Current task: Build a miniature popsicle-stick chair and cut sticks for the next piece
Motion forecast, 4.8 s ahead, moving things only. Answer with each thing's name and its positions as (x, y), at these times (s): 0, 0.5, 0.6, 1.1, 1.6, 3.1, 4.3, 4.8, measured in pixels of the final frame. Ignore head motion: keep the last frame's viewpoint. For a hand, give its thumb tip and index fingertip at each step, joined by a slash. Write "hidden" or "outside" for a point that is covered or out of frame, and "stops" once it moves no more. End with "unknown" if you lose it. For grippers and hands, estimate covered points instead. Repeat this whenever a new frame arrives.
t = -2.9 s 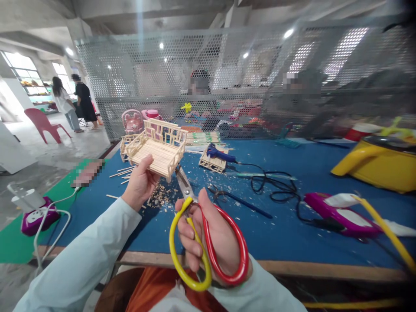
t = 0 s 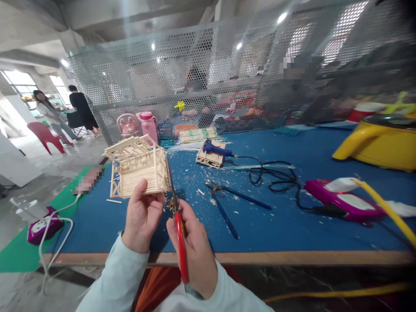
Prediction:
miniature wooden stick chair with lattice back: (138, 168) (142, 171) (147, 173) (158, 177) (173, 192) (161, 184) (171, 163) (174, 171)
scissors with red and yellow handles: (178, 218) (183, 214) (191, 215) (218, 178) (205, 165) (196, 170) (206, 163) (236, 220)
left hand: (146, 182)/(145, 171) (153, 184)/(149, 173) (154, 183)/(150, 173) (145, 179)/(154, 171) (150, 180)/(162, 180) (170, 191)/(171, 189) (155, 159)/(157, 153) (153, 164)/(155, 157)
right hand: (166, 221)/(170, 197) (174, 215)/(171, 203) (183, 207)/(177, 204) (200, 174)/(204, 169) (195, 176)/(192, 163) (180, 178)/(189, 162) (187, 167)/(197, 158) (235, 204)/(217, 219)

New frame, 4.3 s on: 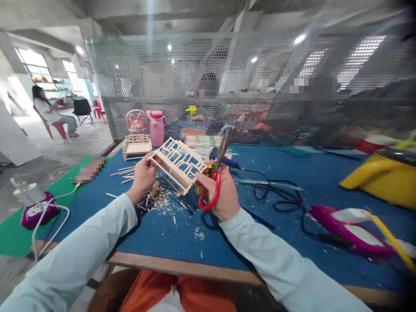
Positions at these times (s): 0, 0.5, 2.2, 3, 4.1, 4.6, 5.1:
miniature wooden stick chair with lattice back: (179, 166) (179, 175) (180, 178) (179, 178) (180, 179) (181, 180) (182, 183)
scissors with red and yellow handles: (215, 172) (246, 237) (264, 208) (211, 220) (225, 202) (227, 204) (219, 192)
left hand: (162, 159)/(164, 153) (160, 165)/(162, 157) (160, 166)/(163, 159) (159, 166)/(163, 159) (160, 167)/(163, 160) (161, 169)/(165, 159) (163, 171)/(167, 161)
right hand: (196, 172)/(206, 165) (248, 220)/(222, 232) (270, 205)/(222, 210) (212, 204)/(193, 214) (226, 202)/(208, 192) (211, 221)/(209, 204) unknown

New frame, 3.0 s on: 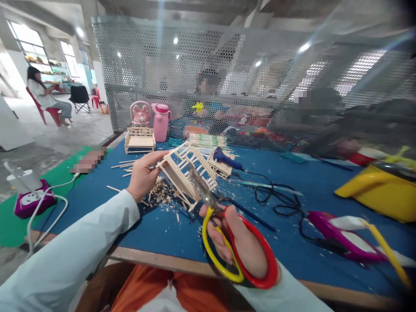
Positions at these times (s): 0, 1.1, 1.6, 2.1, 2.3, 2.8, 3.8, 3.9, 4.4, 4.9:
scissors with red and yellow handles: (222, 221) (244, 204) (242, 206) (235, 193) (232, 188) (234, 229) (238, 221) (244, 226) (257, 224) (255, 232)
right hand: (226, 205)/(201, 213) (250, 205)/(222, 193) (226, 222)/(220, 204) unknown

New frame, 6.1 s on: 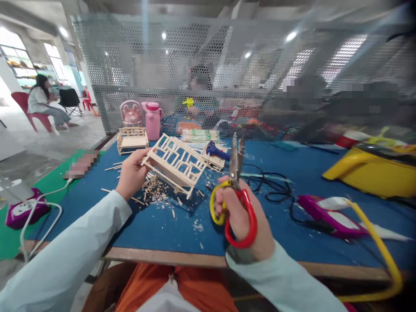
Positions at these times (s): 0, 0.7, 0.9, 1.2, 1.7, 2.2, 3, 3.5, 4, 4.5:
miniature wooden stick chair with lattice back: (174, 165) (176, 171) (178, 171) (178, 171) (178, 171) (178, 171) (178, 171) (178, 171) (180, 171) (196, 154)
scissors with red and yellow handles: (234, 192) (208, 170) (221, 181) (217, 204) (220, 220) (220, 221) (211, 223) (260, 206) (240, 192) (249, 193)
left hand: (156, 159)/(157, 150) (141, 177)/(148, 157) (149, 166)/(145, 149) (200, 180)/(192, 170) (194, 176)/(195, 172) (199, 207)/(197, 180) (175, 195)/(174, 194) (130, 175)/(125, 156) (176, 166)/(170, 171) (176, 151)/(176, 155)
right hand: (223, 186)/(218, 183) (201, 175)/(199, 159) (213, 191)/(200, 176) (218, 222)/(197, 204) (228, 251)/(193, 223) (216, 238)/(188, 211) (216, 250)/(180, 224) (242, 205)/(249, 195) (240, 194)/(235, 182) (198, 170)/(194, 149)

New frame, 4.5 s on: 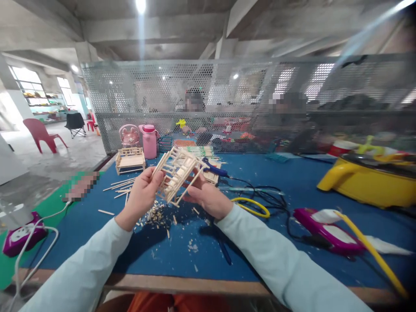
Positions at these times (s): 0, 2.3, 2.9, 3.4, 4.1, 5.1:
miniature wooden stick chair with lattice back: (179, 174) (188, 186) (190, 186) (189, 189) (192, 183) (197, 184)
left hand: (165, 170)/(166, 174) (168, 182)/(171, 186) (159, 176)/(162, 183) (175, 193)/(180, 195) (156, 185)/(158, 199) (174, 196)/(174, 190)
right hand: (185, 188)/(183, 167) (190, 193)/(189, 187) (193, 192)/(194, 180) (191, 196)/(195, 187) (198, 187)/(199, 177) (205, 189)/(205, 182)

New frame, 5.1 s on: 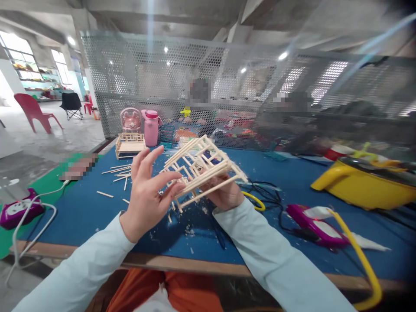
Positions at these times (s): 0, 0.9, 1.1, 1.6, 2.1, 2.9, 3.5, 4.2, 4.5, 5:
miniature wooden stick chair with lattice back: (204, 172) (211, 165) (215, 164) (206, 168) (206, 168) (218, 167) (215, 167) (219, 164) (216, 165) (216, 165)
left hand: (179, 182)/(179, 176) (168, 159)/(174, 169) (173, 165)/(176, 173) (185, 181)/(185, 186) (180, 185)/(183, 184) (175, 176)/(173, 165) (178, 184)/(176, 176) (164, 166)/(164, 171) (173, 164)/(173, 183) (183, 174)/(174, 188)
right hand: (210, 178)/(210, 171) (219, 172)/(214, 165) (222, 171)/(218, 165) (213, 176)/(213, 169) (215, 176)/(215, 171) (223, 174)/(222, 167) (221, 175)/(223, 172) (224, 171)/(222, 166) stops

